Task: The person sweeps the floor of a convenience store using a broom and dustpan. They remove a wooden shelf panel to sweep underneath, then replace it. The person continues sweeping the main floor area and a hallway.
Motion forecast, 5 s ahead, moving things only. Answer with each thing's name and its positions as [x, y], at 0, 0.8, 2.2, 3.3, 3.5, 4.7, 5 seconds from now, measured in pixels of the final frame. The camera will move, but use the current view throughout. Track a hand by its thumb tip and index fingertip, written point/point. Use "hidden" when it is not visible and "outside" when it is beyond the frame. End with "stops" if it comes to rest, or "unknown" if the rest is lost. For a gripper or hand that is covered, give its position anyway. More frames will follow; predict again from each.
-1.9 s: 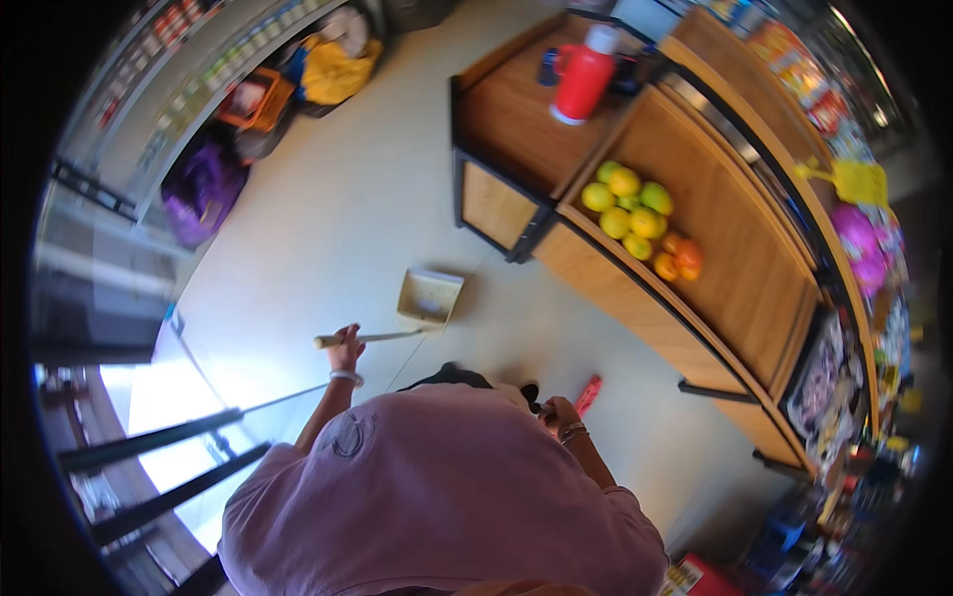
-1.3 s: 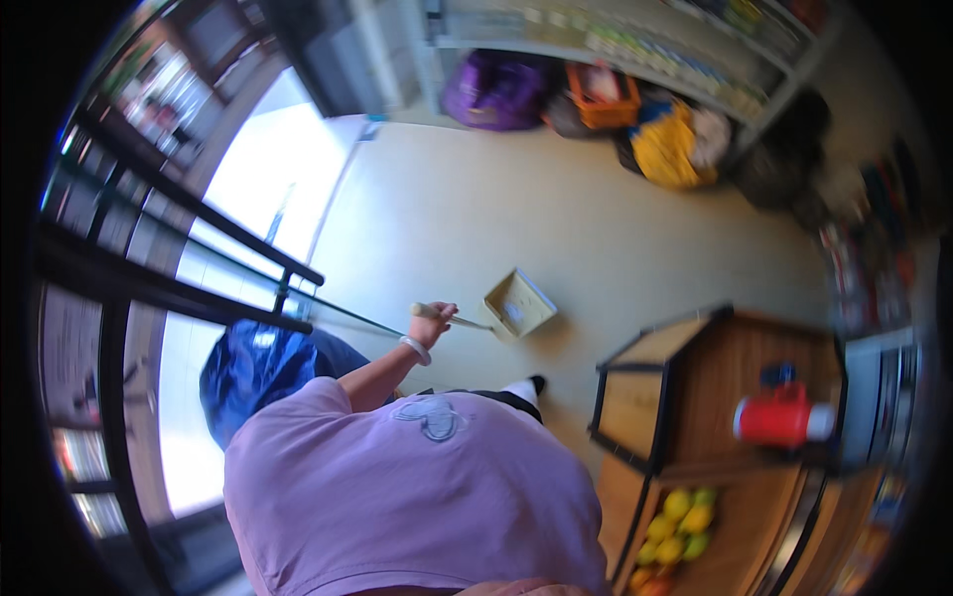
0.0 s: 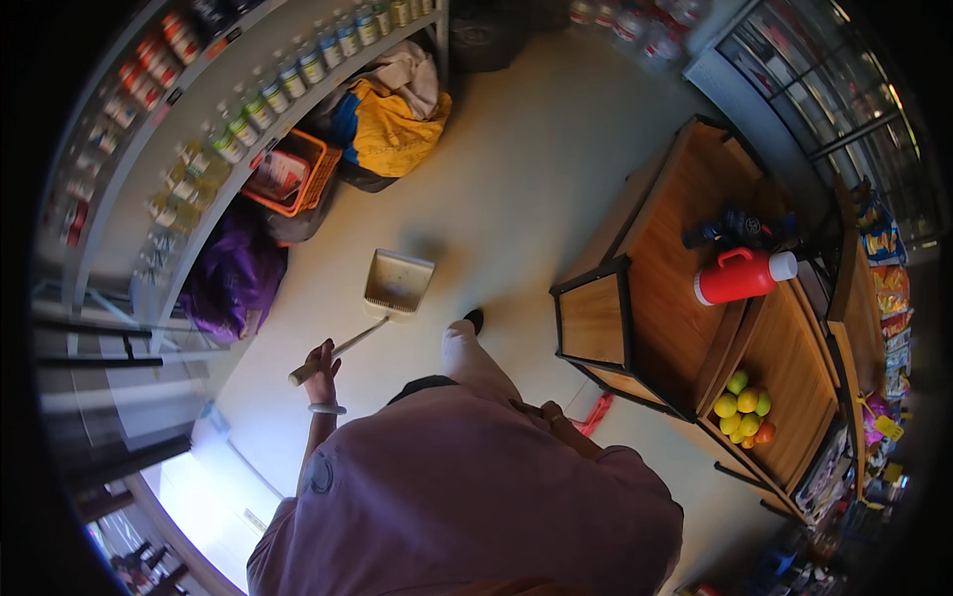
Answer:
red broom: [593, 419] [563, 387] [541, 244] [537, 158] [542, 144] [595, 211] [595, 214]
long-handled cream dustpan: [398, 283] [486, 202] [543, 101] [610, 128] [618, 135] [622, 134] [626, 134]
left hand: [327, 345]/[329, 347] [406, 143]/[408, 146] [512, 17]/[510, 21] [638, 49]/[637, 54] [659, 67]/[657, 71] [687, 54]/[682, 54] [684, 56]/[679, 54]
right hand: [535, 413]/[538, 415] [527, 380]/[523, 381] [507, 225]/[506, 221] [525, 123]/[523, 120] [529, 101]/[529, 94] [578, 167]/[573, 165] [577, 171]/[570, 168]

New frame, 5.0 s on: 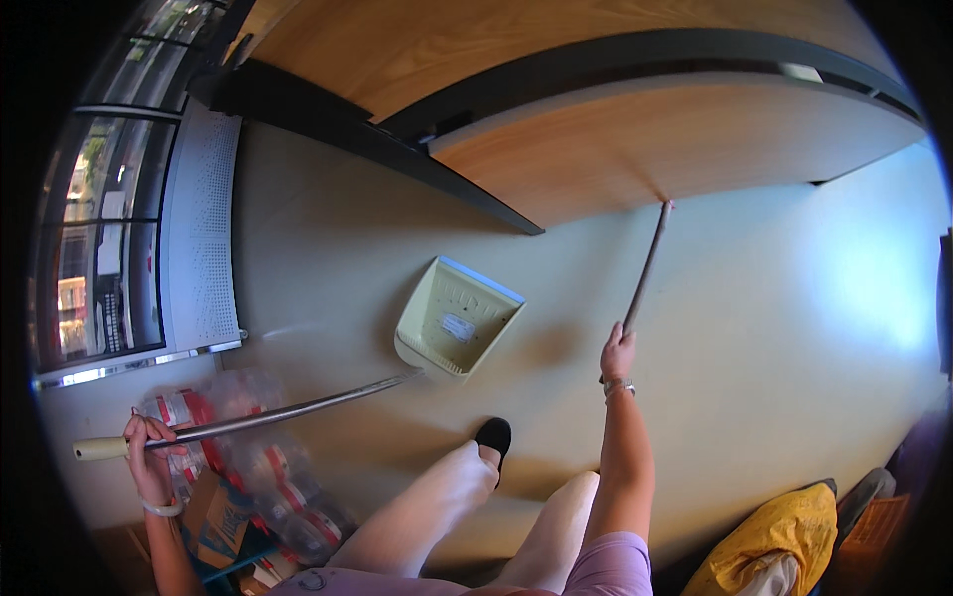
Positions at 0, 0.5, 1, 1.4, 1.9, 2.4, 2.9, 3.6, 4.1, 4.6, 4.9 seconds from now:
red broom: [663, 221] [679, 269] [670, 284] [669, 301] [678, 298] [674, 296] [690, 298] [690, 291] [722, 191] stops
long-handled cream dustpan: [456, 320] [437, 315] [448, 315] [458, 326] [461, 334] [461, 337] [482, 312] stops
wooden shelf panel: [663, 149] [663, 149] [663, 149] [663, 149] [663, 149] [663, 149] [663, 149] [700, 152] [684, 155] [712, 154] [733, 163]
left hand: [134, 419]/[150, 434] [139, 418]/[159, 425] [137, 427]/[160, 434] [136, 422]/[156, 431] [139, 410]/[155, 423] [161, 409]/[179, 410] [281, 426]/[294, 432] [521, 174]/[489, 177] [492, 173]/[480, 186] [492, 168]/[489, 173] [509, 176]/[509, 174]
right hand: [617, 324]/[617, 338] [620, 450]/[622, 460] [609, 447]/[606, 459] [615, 448]/[612, 459] [621, 459]/[622, 469] [610, 477]/[616, 478] [639, 499]/[644, 499] [684, 479]/[680, 481] [775, 226]/[761, 234] [765, 208]/[752, 203] [774, 224]/[763, 218]

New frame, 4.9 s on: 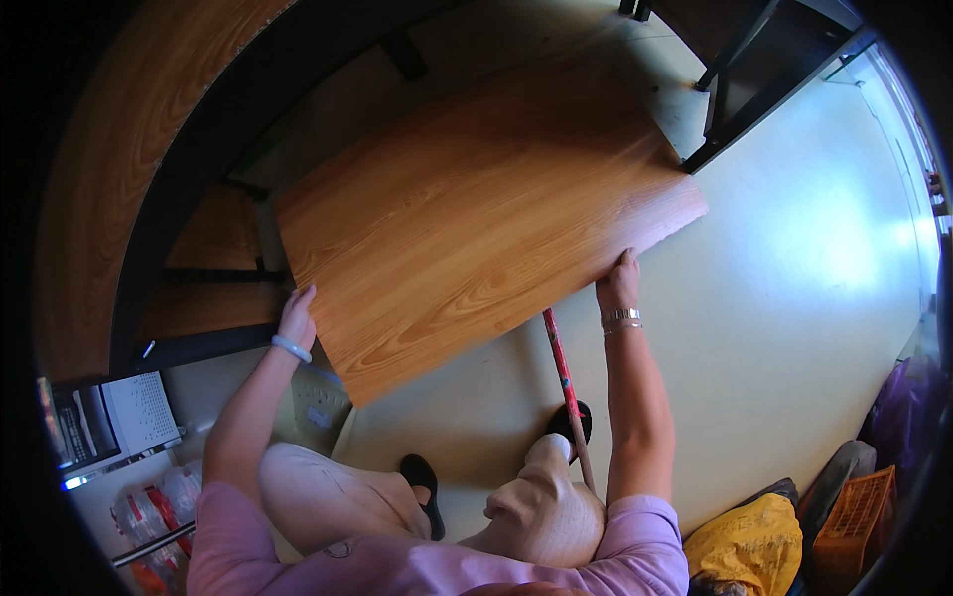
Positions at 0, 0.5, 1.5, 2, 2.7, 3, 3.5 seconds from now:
wooden shelf panel: [484, 231] [497, 298] [508, 345] [565, 349] [576, 414] [565, 414] [561, 412]
left hand: [311, 285]/[316, 279] [306, 334]/[328, 330] [269, 441]/[298, 412] [267, 399]/[293, 376] [279, 362]/[316, 369] [282, 358]/[320, 366] [192, 419]/[212, 381]
right hand: [634, 247]/[621, 242] [658, 340]/[643, 327] [664, 397]/[644, 375] [661, 333]/[642, 319] [779, 440]/[778, 410] [799, 461]/[838, 448] [791, 432]/[819, 417]

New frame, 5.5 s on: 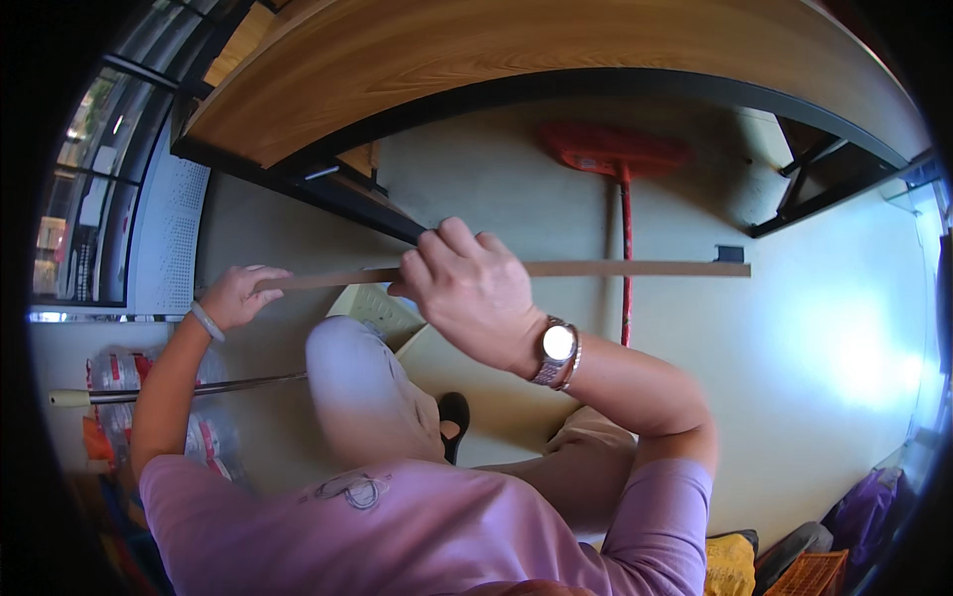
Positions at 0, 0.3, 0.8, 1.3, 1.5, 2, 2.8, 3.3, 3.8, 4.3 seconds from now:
red broom: [627, 235] [627, 235] [627, 235] [628, 250] [639, 238] [487, 153] [502, 209] [544, 169] [492, 175] [576, 201]
wooden shelf panel: [514, 271] [455, 291] [443, 299] [436, 318] [441, 321] [440, 323] [439, 312] [436, 306] [440, 312] [445, 315]
left hand: [278, 295]/[287, 276] [248, 273]/[260, 258] [249, 254]/[269, 241] [275, 261]/[289, 250] [273, 269]/[289, 254] [272, 270]/[287, 258] [271, 265]/[287, 251] [277, 260]/[286, 250] [273, 268]/[286, 255] [275, 268]/[287, 257]
right hand: [410, 288]/[431, 273] [366, 290]/[372, 281] [606, 313]/[607, 298] [619, 375]/[630, 370] [640, 358]/[646, 353] [568, 220]/[566, 222] [596, 248]/[596, 247] [613, 219]/[606, 200] [568, 215]/[548, 196] [667, 258]/[657, 241]

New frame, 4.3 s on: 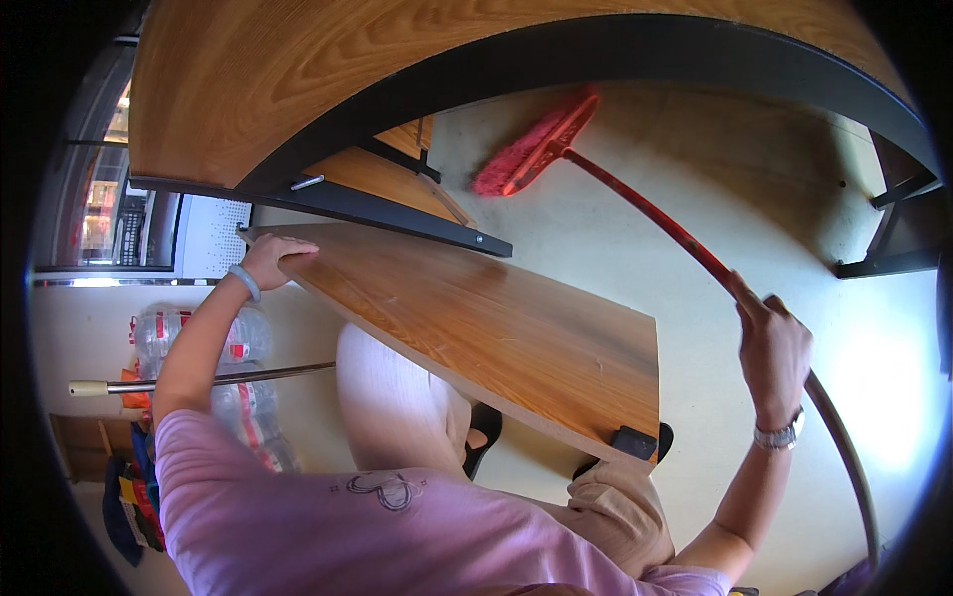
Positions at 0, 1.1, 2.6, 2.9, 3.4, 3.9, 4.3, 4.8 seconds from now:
red broom: [648, 209] [591, 232] [781, 194] [774, 238] [833, 254] [761, 282] [820, 304] [745, 293]
wooden shelf panel: [484, 325] [481, 318] [470, 317] [461, 305] [458, 288] [467, 277] [488, 263] [469, 274]
left hand: [300, 262]/[313, 251] [302, 252]/[313, 239] [296, 242]/[305, 231] [295, 239]/[303, 228] [298, 229]/[305, 222] [291, 230]/[299, 217] [306, 223]/[313, 207] [298, 234]/[307, 216]
right hand: [746, 306]/[737, 281] [694, 331]/[676, 295] [767, 297]/[778, 268] [735, 386]/[759, 353] [790, 340]/[808, 320] [697, 427]/[724, 396] [742, 406]/[767, 390] [668, 447]/[695, 429]

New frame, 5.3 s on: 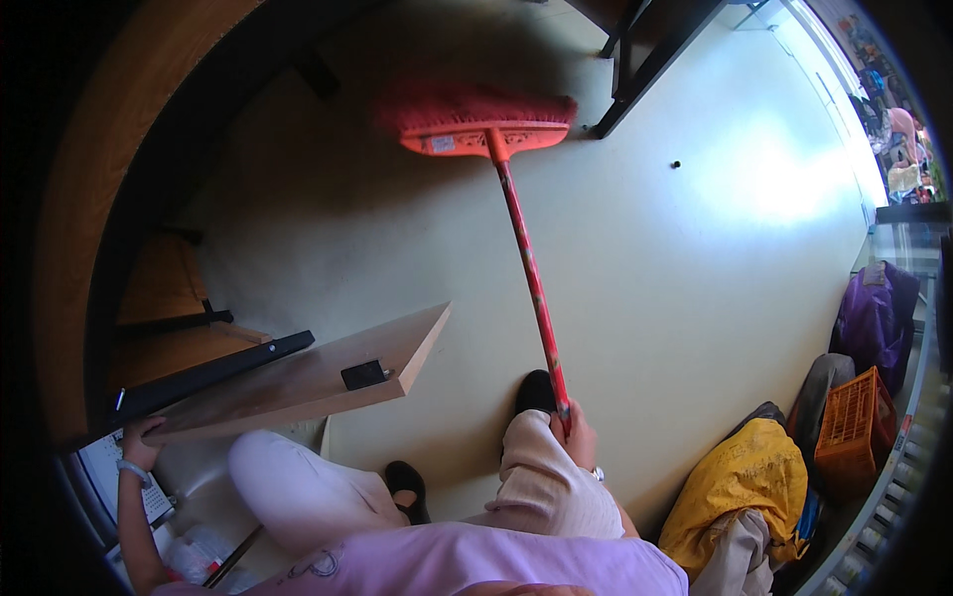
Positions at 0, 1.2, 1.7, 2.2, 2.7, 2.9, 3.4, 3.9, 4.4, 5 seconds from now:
red broom: [523, 238] [686, 226] [627, 303] [515, 260] [503, 93] [485, 143] [457, 232] [323, 260] [418, 196] [444, 183]
wooden shelf panel: [305, 384] [305, 368] [297, 363] [300, 362] [309, 369] [320, 375] [319, 386] [312, 417] [308, 424] [306, 408]
left hand: [163, 441]/[159, 422] [159, 425]/[153, 408] [160, 423]/[143, 399] [162, 426]/[147, 400] [164, 429]/[157, 410] [164, 431]/[154, 406] [173, 437]/[171, 421] [193, 468]/[192, 449] [205, 478]/[204, 456] [198, 467]/[198, 449]
right hand: [558, 421]/[569, 405] [657, 326]/[676, 307] [581, 440]/[605, 420] [560, 430]/[571, 398] [518, 160]/[522, 138] [519, 229]/[525, 196] [607, 368]/[590, 329] [389, 255]/[359, 240] [649, 153]/[607, 137] [592, 195]/[572, 188]

